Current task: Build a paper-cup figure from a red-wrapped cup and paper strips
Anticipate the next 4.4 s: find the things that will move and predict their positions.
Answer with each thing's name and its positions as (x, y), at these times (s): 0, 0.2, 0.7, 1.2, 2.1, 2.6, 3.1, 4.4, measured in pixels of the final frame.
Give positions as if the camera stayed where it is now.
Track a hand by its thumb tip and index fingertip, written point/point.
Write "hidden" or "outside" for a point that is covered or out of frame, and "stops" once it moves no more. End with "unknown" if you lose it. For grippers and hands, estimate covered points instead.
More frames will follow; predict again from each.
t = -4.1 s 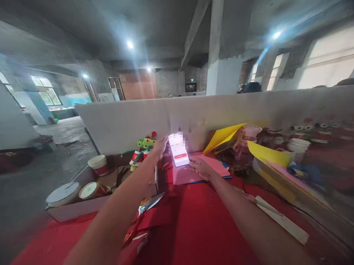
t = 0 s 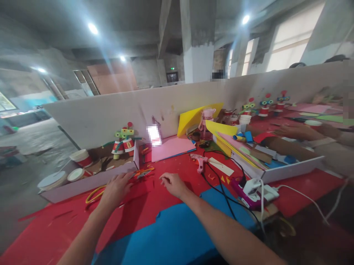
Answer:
red-handled scissors: (133, 179) (126, 185) stops
wide red paper strip: (141, 188) (143, 188) (146, 189) (149, 189) (171, 185) (168, 181) (165, 177) (166, 189)
left hand: (131, 181)/(135, 174) (162, 173)/(165, 172) (165, 162)/(165, 160) (138, 192)/(145, 188) (157, 195)/(157, 198) (161, 211)/(170, 198) (165, 193)/(162, 199) (150, 190)/(151, 196)
right hand: (163, 179)/(158, 180) (170, 170)/(165, 170) (172, 167)/(168, 168) (170, 170)/(167, 172) (179, 172)/(176, 166) (178, 170)/(173, 169) (176, 167)/(173, 166) (171, 186)/(173, 189)

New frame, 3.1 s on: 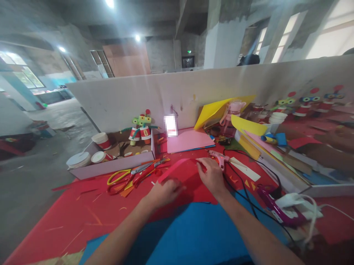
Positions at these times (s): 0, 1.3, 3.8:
wide red paper strip: (181, 169) (180, 180) (187, 180)
left hand: (186, 188)/(181, 193) (168, 181)/(169, 187) (170, 183)/(168, 186)
right hand: (199, 162)/(195, 161) (190, 180)/(192, 183) unknown

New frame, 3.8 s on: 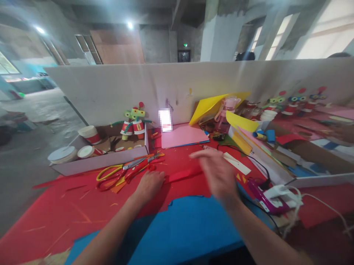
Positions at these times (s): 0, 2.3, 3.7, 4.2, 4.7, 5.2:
wide red paper strip: (180, 175) (176, 173) (176, 173) (176, 173) (176, 173) (171, 173)

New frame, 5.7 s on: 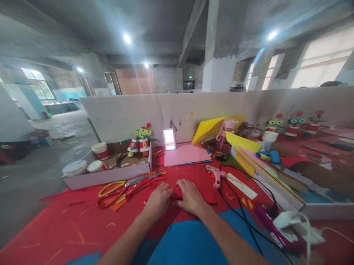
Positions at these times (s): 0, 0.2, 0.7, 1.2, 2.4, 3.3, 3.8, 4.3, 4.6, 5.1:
wide red paper strip: (176, 192) (173, 178) (180, 184) (174, 179) (173, 186) (187, 224) (198, 228) (198, 226) (199, 229) (195, 225)
left hand: (169, 195)/(171, 199) (162, 188)/(165, 190) (172, 191)/(173, 195) (164, 189)/(166, 191) (175, 192)/(173, 200) (169, 186)/(164, 190) (173, 190)/(168, 192) (172, 189)/(169, 190) (170, 189)/(168, 186) (163, 185)/(165, 179)
right hand: (174, 198)/(176, 187) (168, 190)/(171, 197) (179, 178)/(175, 180) (174, 187)/(172, 182) (175, 185)/(173, 188) (170, 189)/(166, 201) (178, 182)/(169, 205) (176, 184)/(167, 205) (172, 188)/(165, 201) (171, 196)/(171, 201)

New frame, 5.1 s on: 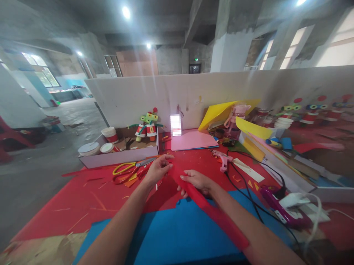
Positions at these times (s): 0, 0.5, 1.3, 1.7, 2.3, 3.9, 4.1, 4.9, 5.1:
wide red paper strip: (201, 201) (185, 177) (182, 177) (185, 180) (183, 176) (154, 167) (154, 167) (164, 157) (160, 157)
red-wrapped paper cup: (109, 149) (109, 149) (109, 149) (109, 149) (109, 149) hidden hidden (198, 161) (196, 162)
left hand: (171, 165)/(173, 160) (167, 171)/(168, 177) (174, 179)/(176, 184) (174, 181)/(176, 186) (170, 181)/(174, 184) unknown
right hand: (179, 175)/(179, 180) (193, 176)/(192, 173) (185, 179)/(184, 181) (191, 181)/(191, 183) (191, 177)/(191, 178) (187, 175)/(180, 174) (187, 175)/(180, 175) (188, 167)/(195, 153) (188, 168)/(195, 152)

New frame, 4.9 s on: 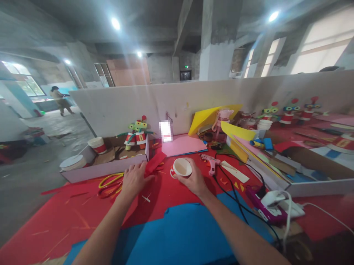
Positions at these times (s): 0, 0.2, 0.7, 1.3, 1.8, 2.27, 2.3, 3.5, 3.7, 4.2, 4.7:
wide red paper strip: (149, 167) (146, 168) (122, 189) stops
red-wrapped paper cup: (181, 169) (179, 170) (171, 172) (168, 170) (176, 168) (178, 163) (178, 163) (178, 163) (178, 168) (134, 142) (128, 153)
orange paper tube: hidden hidden hidden hidden (136, 148) (169, 168) (169, 169) (180, 191) (195, 194) stops
green paper disc: hidden hidden hidden hidden hidden (179, 170) (179, 170) (190, 160) (189, 159) (189, 162) (193, 159)
left hand: (153, 173)/(150, 165) (142, 175)/(144, 169) (115, 157)/(118, 156) (124, 159)/(125, 155) (138, 151)/(139, 149) (169, 172)/(165, 166) (168, 172)/(165, 166) (174, 187)/(179, 178) (173, 172)/(177, 165) (135, 149)/(134, 150) (194, 200)/(199, 192)
right hand: (175, 175)/(182, 160) (175, 176)/(182, 159) (172, 182)/(175, 171) (175, 178)/(175, 175) (180, 172)/(180, 168) (178, 171)/(175, 160) (178, 170)/(175, 160) (193, 159)/(191, 160) (193, 159)/(191, 159) (191, 161)/(191, 165) (196, 158)/(194, 160)

